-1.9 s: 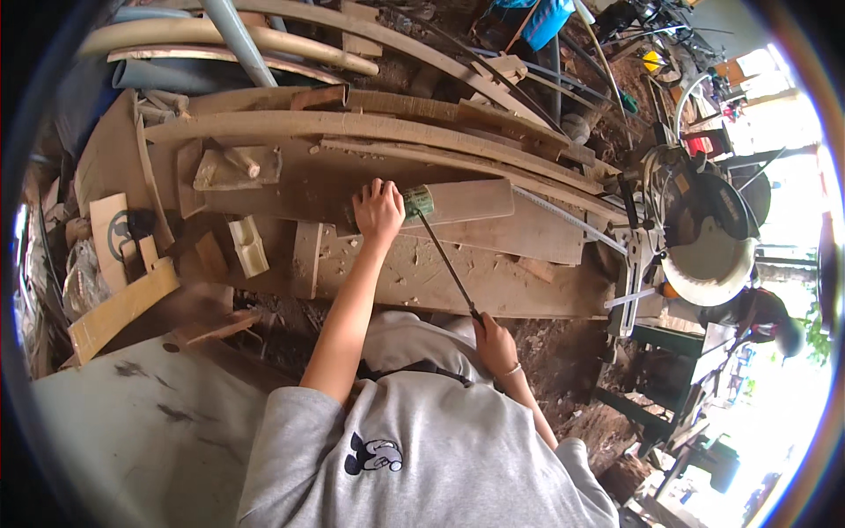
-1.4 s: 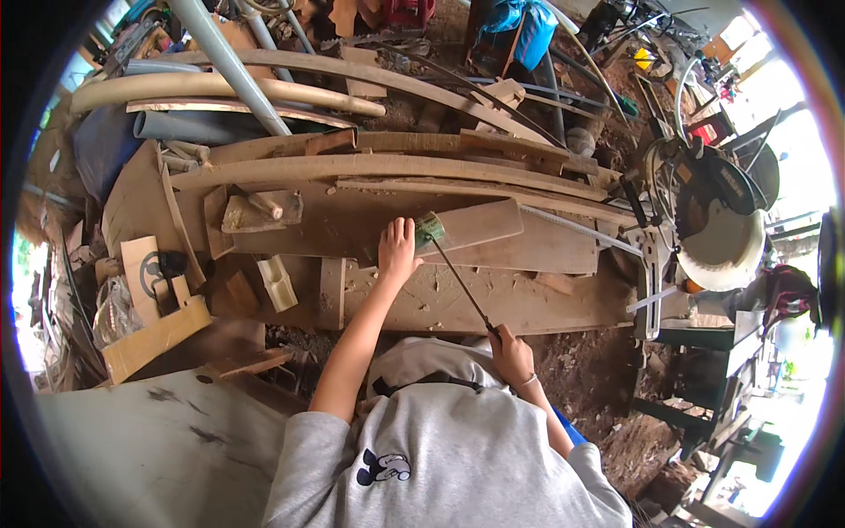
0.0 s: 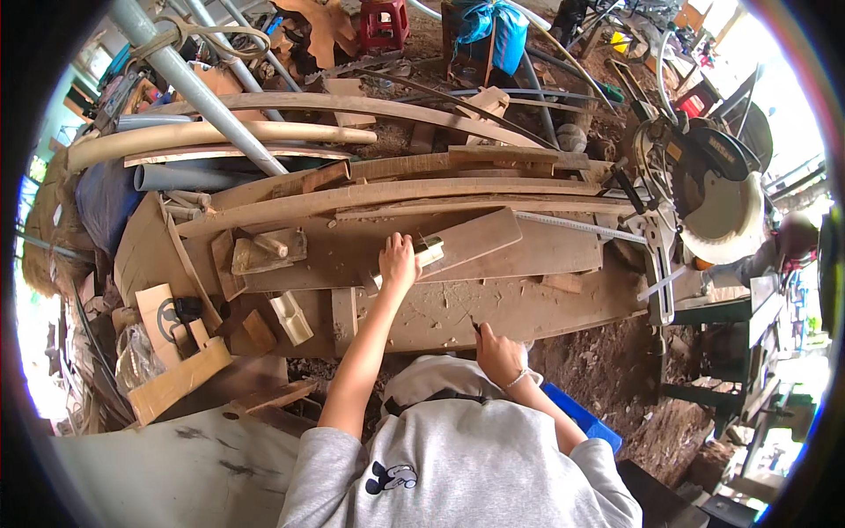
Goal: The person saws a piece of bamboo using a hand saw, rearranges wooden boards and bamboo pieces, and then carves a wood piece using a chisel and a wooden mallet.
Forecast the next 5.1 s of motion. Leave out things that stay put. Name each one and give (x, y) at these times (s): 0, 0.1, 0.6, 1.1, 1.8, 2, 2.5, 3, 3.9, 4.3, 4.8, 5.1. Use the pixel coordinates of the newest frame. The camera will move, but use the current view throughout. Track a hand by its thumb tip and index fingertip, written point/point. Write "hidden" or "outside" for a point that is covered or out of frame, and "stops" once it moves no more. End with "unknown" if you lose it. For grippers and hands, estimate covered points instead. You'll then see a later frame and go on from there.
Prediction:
split green bamboo piece: (416, 257) (415, 257) (409, 268) (398, 246) (399, 254) (410, 256) (412, 251) (410, 256) (406, 250) stops
hand saw with black handle: (453, 293) (453, 292) (457, 298) (436, 262) (442, 275) (451, 280) (445, 281) (451, 283) (441, 276) stops
left hand: (412, 257)/(411, 242) (412, 258)/(410, 246) (414, 263)/(400, 239) (180, 302)/(169, 285) (404, 259)/(382, 221) (409, 273)/(402, 236) (408, 258)/(403, 241) (408, 259)/(405, 245) (399, 247)/(397, 242) (402, 242)/(407, 232) (398, 246)/(395, 238) (401, 244)/(403, 231)
right hand: (479, 337)/(486, 336) (480, 335)/(488, 335) (480, 335)/(488, 334) (462, 310)/(465, 302) (468, 315)/(474, 312) (474, 320)/(481, 318) (477, 319)/(481, 313) (482, 327)/(489, 326) (466, 314)/(472, 316) (475, 319)/(482, 317) (470, 323)/(477, 318) (470, 321)/(475, 318)

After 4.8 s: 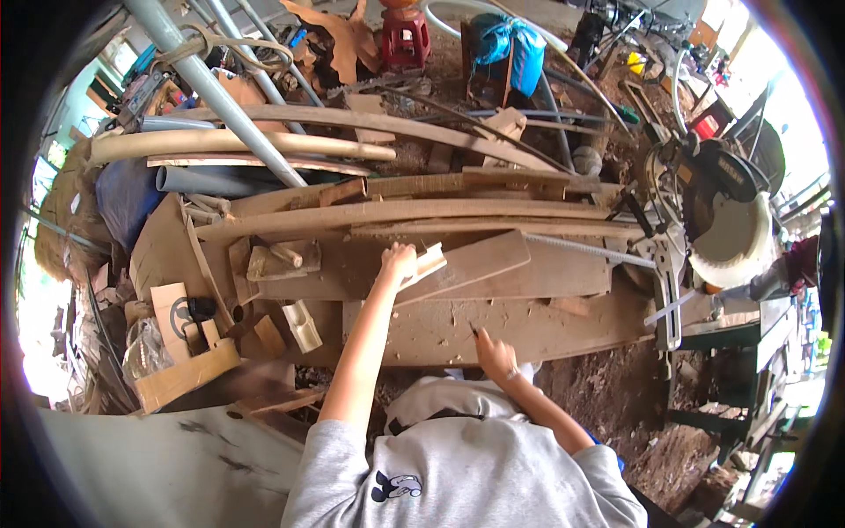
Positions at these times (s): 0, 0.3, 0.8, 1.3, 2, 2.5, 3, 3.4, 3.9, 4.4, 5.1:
split green bamboo piece: (417, 267) (417, 265) (419, 269) (412, 266) (400, 265) (414, 277) (406, 271) (414, 275) (405, 267) (421, 271) (419, 272)
hand saw with black handle: (453, 293) (454, 295) (447, 286) (468, 296) (493, 245) (497, 268) (487, 282) (489, 293) (455, 290) (467, 314) (467, 318)
left hand: (411, 262)/(409, 254) (414, 261)/(417, 248) (416, 263)/(420, 251) (424, 265)/(425, 269) (408, 244)/(403, 237) (437, 254)/(415, 265) (408, 291)/(391, 264) (416, 292)/(401, 270) (408, 273)/(403, 262) (429, 285)/(416, 253) (432, 278)/(414, 249)
right hand: (476, 340)/(483, 337) (476, 338)/(481, 336) (470, 328)/(475, 322) (504, 339)/(513, 341) (496, 327)/(500, 327) (505, 334)/(511, 330) (498, 346)/(506, 345) (484, 340)/(492, 335) (477, 334)/(487, 335) (488, 353)/(499, 354) (494, 362)/(501, 362)

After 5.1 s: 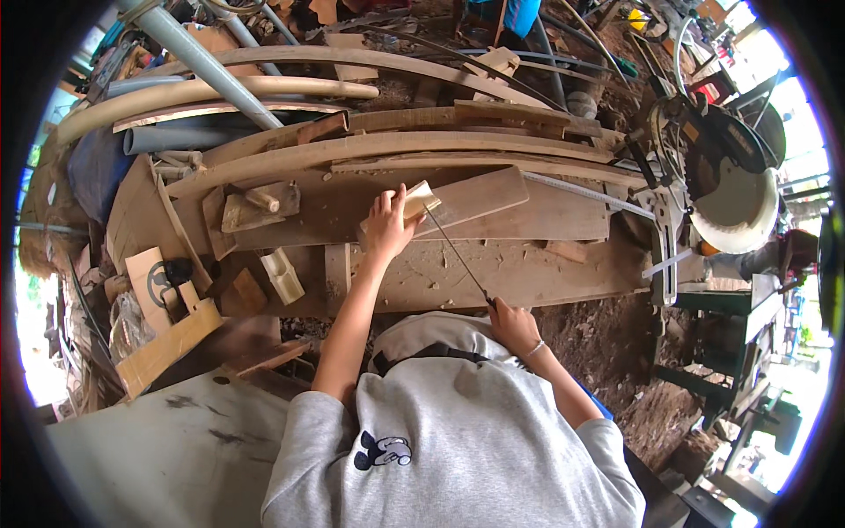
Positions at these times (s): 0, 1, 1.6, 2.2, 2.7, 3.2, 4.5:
hand saw with black handle: (461, 260) (488, 262) (460, 253) (459, 253) (451, 252) (455, 259) (428, 202)
left hand: (421, 217)/(401, 186) (415, 208)/(399, 191) (418, 211)/(401, 190) (415, 209)/(400, 190) (408, 220)/(403, 193) (405, 220)/(406, 205) (413, 223)/(407, 201)
right hand: (490, 308)/(497, 308) (497, 297)/(504, 301) (489, 303)/(496, 305) (487, 298)/(494, 301) (479, 298)/(490, 301) (481, 311)/(491, 314) (446, 247)/(453, 248)

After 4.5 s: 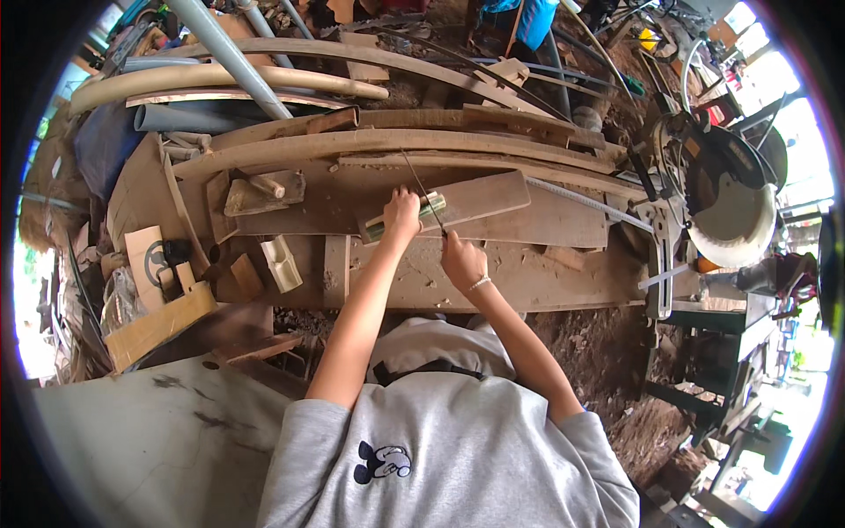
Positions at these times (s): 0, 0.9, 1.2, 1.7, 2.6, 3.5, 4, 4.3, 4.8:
hand saw with black handle: (428, 201) (459, 258) (435, 212) (459, 238) (460, 247) (445, 223) (446, 227) (447, 235) (441, 212)
right hand: (443, 246)/(450, 247) (486, 315)/(493, 313) (457, 262)/(463, 263) (480, 289)/(487, 292) (490, 306)/(497, 308) (470, 269)/(477, 271) (472, 276)/(480, 279) (472, 285)/(481, 289) (469, 264)/(474, 265)

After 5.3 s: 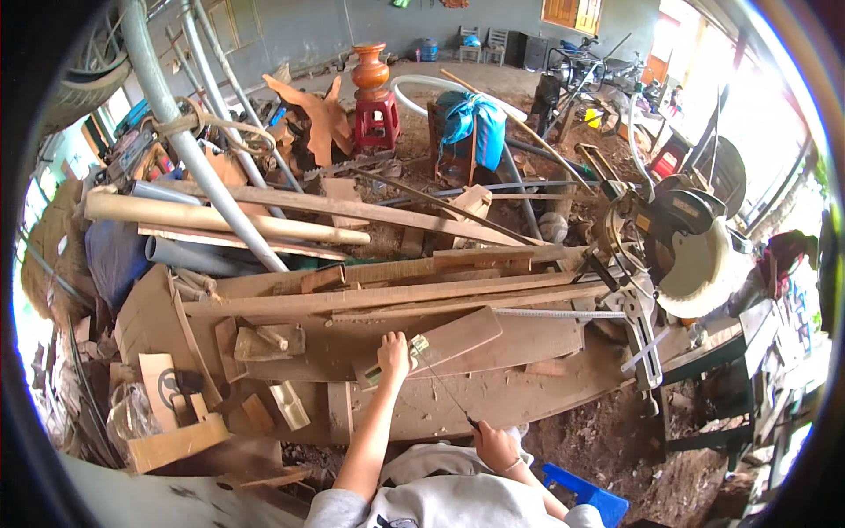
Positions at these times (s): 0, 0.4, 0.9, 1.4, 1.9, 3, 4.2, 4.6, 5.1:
hand saw with black handle: (449, 392) (449, 397) (445, 389) (441, 388) (439, 385) (435, 377) (436, 364) (455, 378) (437, 375)
left hand: (407, 358)/(400, 342) (408, 362)/(402, 345) (407, 355)/(404, 345) (405, 355)/(404, 345) (405, 350)/(404, 344) (409, 362)/(398, 348) (386, 347)/(381, 348) (396, 351)/(392, 352) (395, 346)/(393, 344)
right hand: (475, 432)/(482, 432) (472, 440)/(479, 433) (475, 430)/(475, 420) (471, 427)/(469, 420) (468, 429)/(466, 417) (466, 419)/(470, 414) (467, 401)/(469, 394) (483, 413)/(485, 407) (467, 417)/(472, 410)

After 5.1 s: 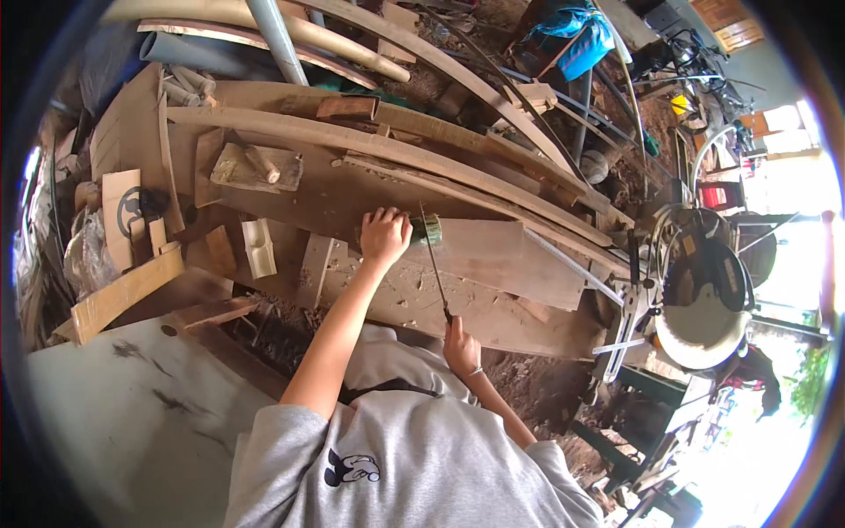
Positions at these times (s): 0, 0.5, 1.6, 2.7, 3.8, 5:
hand saw with black handle: (436, 268) (432, 285) (429, 240) (437, 277) (450, 290) (429, 235)
left hand: (407, 219)/(404, 214) (406, 221)/(402, 219) (410, 218)/(405, 214) (413, 244)/(406, 220) stops
right hand: (448, 327)/(455, 321) (441, 342)/(447, 331) (432, 292)/(439, 292) (448, 327)/(457, 320) (471, 341)/(477, 337) (444, 290)/(447, 284)

